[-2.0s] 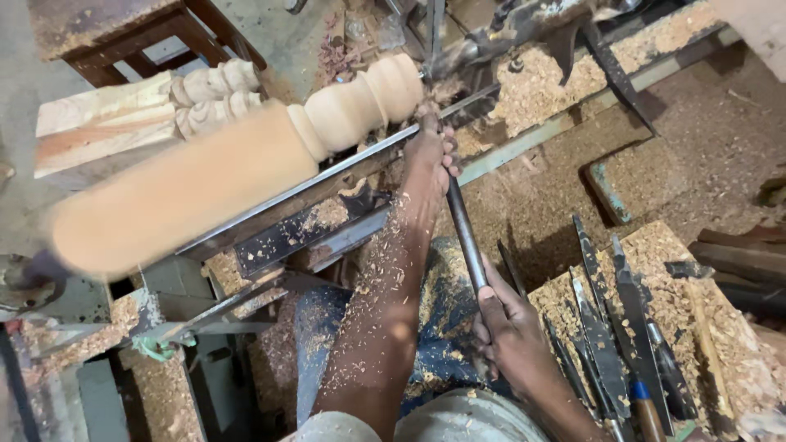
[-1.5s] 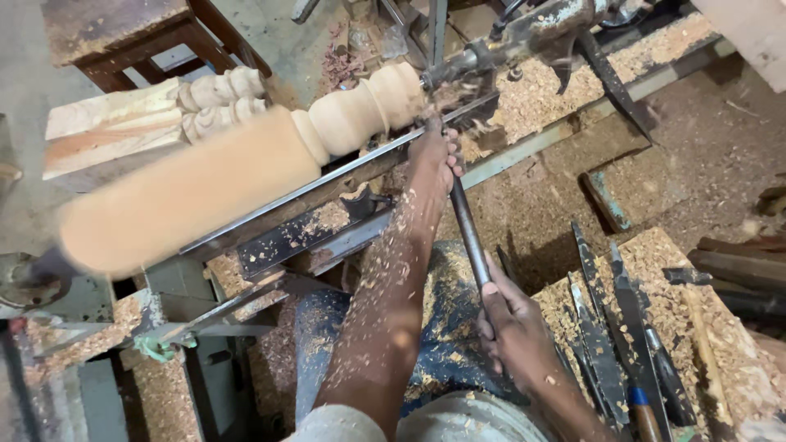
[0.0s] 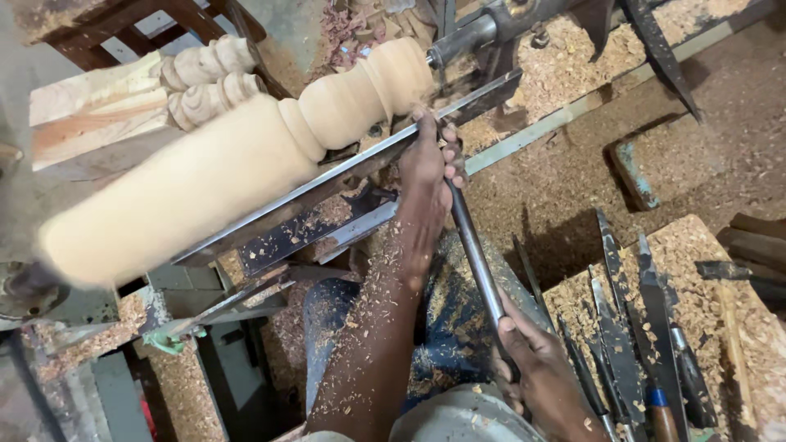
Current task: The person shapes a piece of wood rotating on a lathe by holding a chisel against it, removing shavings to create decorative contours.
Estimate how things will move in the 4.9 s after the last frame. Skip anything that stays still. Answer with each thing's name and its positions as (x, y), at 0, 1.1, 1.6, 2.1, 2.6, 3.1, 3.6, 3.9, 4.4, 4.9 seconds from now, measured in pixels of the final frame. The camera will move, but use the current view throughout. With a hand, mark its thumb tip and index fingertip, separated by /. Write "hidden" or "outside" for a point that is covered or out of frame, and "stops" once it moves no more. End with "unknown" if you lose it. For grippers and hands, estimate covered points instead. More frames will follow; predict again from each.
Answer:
long round steel gouge: (473, 252) (484, 229) (476, 246) (478, 241) (478, 235) (477, 235) (477, 235) (485, 228) (473, 233) (469, 234)
left hand: (419, 110)/(451, 138) (440, 97)/(464, 123) (449, 96)/(467, 124) (447, 93)/(471, 124) (453, 89)/(474, 119) (452, 88)/(471, 119) (453, 87)/(472, 117) (435, 99)/(463, 127) (424, 99)/(451, 126) (434, 100)/(457, 126)
right hand: (501, 324)/(498, 291) (506, 308)/(507, 270) (483, 317)/(490, 278) (492, 313)/(499, 283) (483, 310)/(493, 274) (480, 310)/(492, 273) (485, 307)/(492, 271) (514, 309)/(513, 274) (497, 316)/(495, 280) (485, 312)/(490, 281)

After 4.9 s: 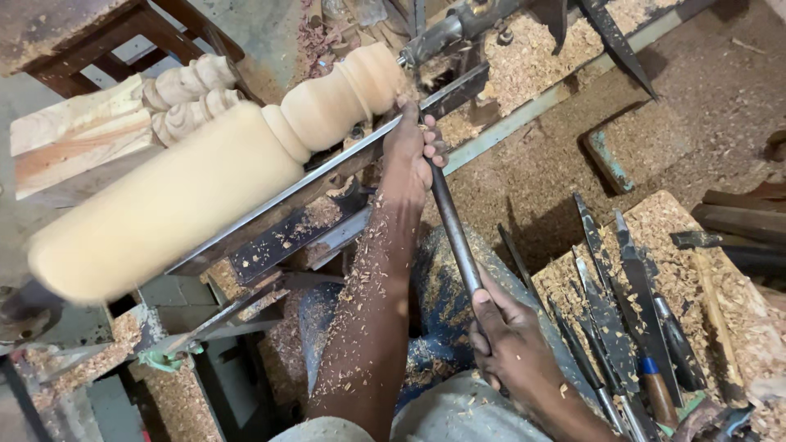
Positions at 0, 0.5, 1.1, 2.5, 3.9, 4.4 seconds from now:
left hand: (406, 99)/(430, 122) (415, 87)/(439, 115) (416, 81)/(440, 109) (404, 88)/(426, 113) (402, 93)/(423, 120) (404, 95)/(425, 122)
right hand: (473, 295)/(476, 266) (472, 288)/(475, 258) (475, 282)/(479, 252) (479, 289)/(483, 257) (482, 288)/(474, 329) (471, 286)/(463, 329)

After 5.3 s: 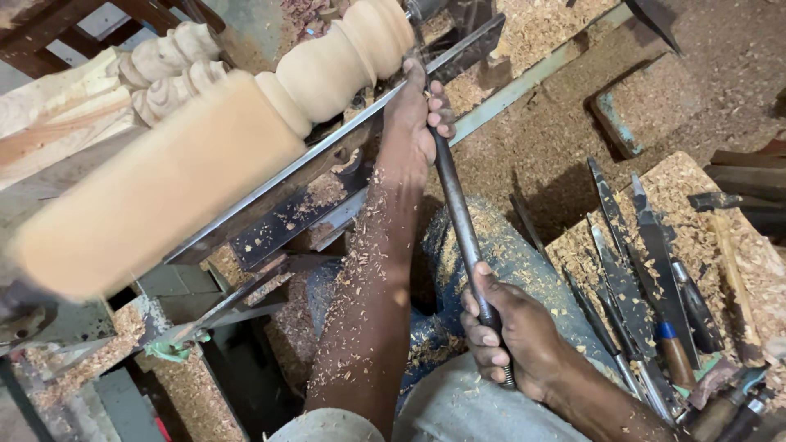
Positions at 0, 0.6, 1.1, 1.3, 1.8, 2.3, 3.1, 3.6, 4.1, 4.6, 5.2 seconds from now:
long round steel gouge: (454, 203) (456, 205) (443, 206) (408, 179) (399, 181) (470, 173) (652, 235) (629, 226) stops
wide flat tapered chisel: (621, 297) (621, 297) (621, 297) (621, 297) (621, 297) (621, 297) (621, 297) (621, 297) (621, 297) (604, 253) (422, 131)
long narrow flat chisel: (617, 227) (617, 227) (617, 227) (617, 227) (617, 227) (617, 227) (643, 219) outside (719, 168) (549, 265) (549, 265)
left hand: (410, 57)/(435, 88) (410, 55)/(435, 87) (418, 60)/(428, 86) (383, 32)/(400, 66) (375, 41)/(396, 73) (467, 92)/(480, 111) (597, 176)/(585, 190) (717, 140)/(687, 154) (591, 202)/(571, 211) (599, 240)/(591, 243) (373, 105)/(393, 107)
right hand: (484, 263)/(478, 311) (484, 266)/(477, 313) (484, 259)/(482, 305) (476, 247)/(469, 296) (470, 247)/(462, 296) (545, 261)/(542, 261) (701, 263)/(703, 254) (654, 243)/(656, 244) (639, 238)/(632, 245) (592, 265)/(596, 241) (445, 163)/(425, 118)

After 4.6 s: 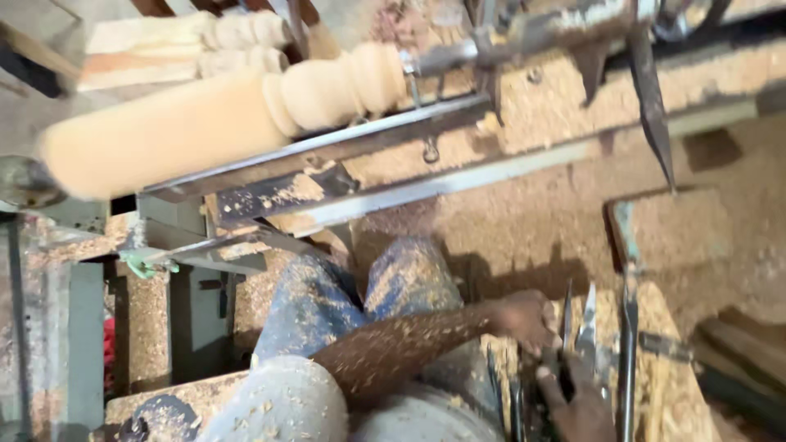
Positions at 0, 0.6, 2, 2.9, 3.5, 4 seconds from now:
wide flat tapered chisel: (548, 362) (400, 188) (388, 160) (391, 157) (388, 160) (401, 153)
left hand: (560, 348)/(553, 348) (394, 141)/(412, 149) (387, 113)/(408, 120) (383, 109)/(405, 126) (387, 106)/(407, 128) (388, 114)/(408, 124)
right hand: (546, 369)/(565, 348) (423, 217)/(429, 171) (385, 182)/(399, 139) (396, 181)/(408, 142) (391, 193)/(409, 142) (402, 173)/(405, 135)

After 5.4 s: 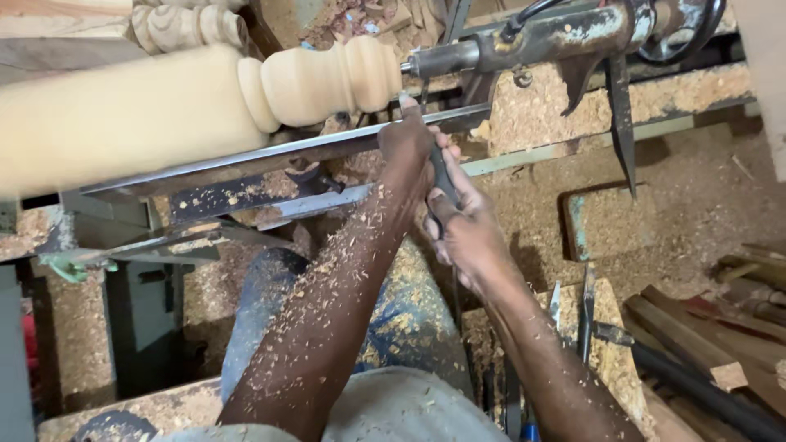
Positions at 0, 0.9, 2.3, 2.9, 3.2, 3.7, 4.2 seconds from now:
left hand: (409, 94)/(433, 128) (401, 115)/(415, 121) (399, 106)/(418, 115) (394, 108)/(426, 129) (384, 113)/(416, 128) (392, 107)/(432, 130) (403, 100)/(421, 111)
right hand: (433, 200)/(447, 151) (449, 187)/(447, 145) (425, 200)/(439, 150) (434, 213)/(443, 163) (456, 198)/(450, 151) (456, 200)/(456, 151) (442, 188)/(448, 143)

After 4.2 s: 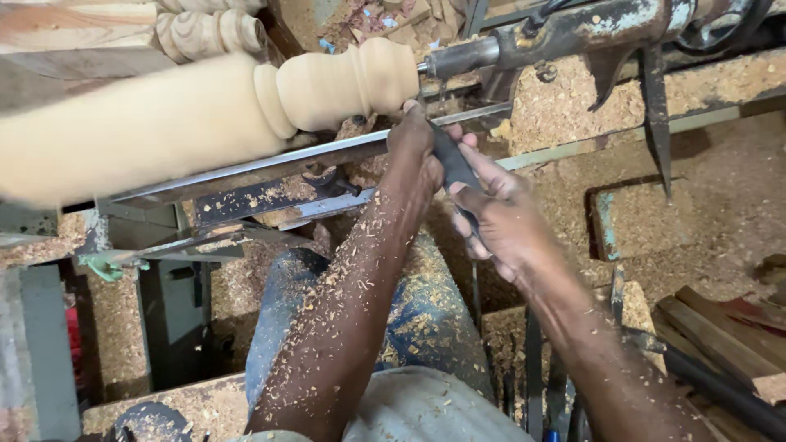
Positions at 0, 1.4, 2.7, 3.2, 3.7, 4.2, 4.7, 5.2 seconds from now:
wide flat tapered chisel: (454, 166) (454, 181) (525, 369) (528, 339) stops
dark pointed flat chisel: (656, 120) (656, 120) (656, 120) (656, 120) (656, 120) (656, 120) (651, 86) (637, 213)
left hand: (414, 99)/(432, 109) (428, 105)/(447, 124) (468, 282)/(469, 290) (449, 295)/(452, 301) (431, 289)/(432, 295) (426, 273)/(434, 287) (426, 271)/(422, 275) (548, 203)/(526, 226)
right hand: (454, 190)/(460, 143) (449, 206)/(466, 156) (548, 416)/(548, 427) (541, 379)/(543, 372) (522, 336)/(528, 327) (659, 276)/(674, 268) (630, 116)/(651, 111) (607, 278)/(604, 275)

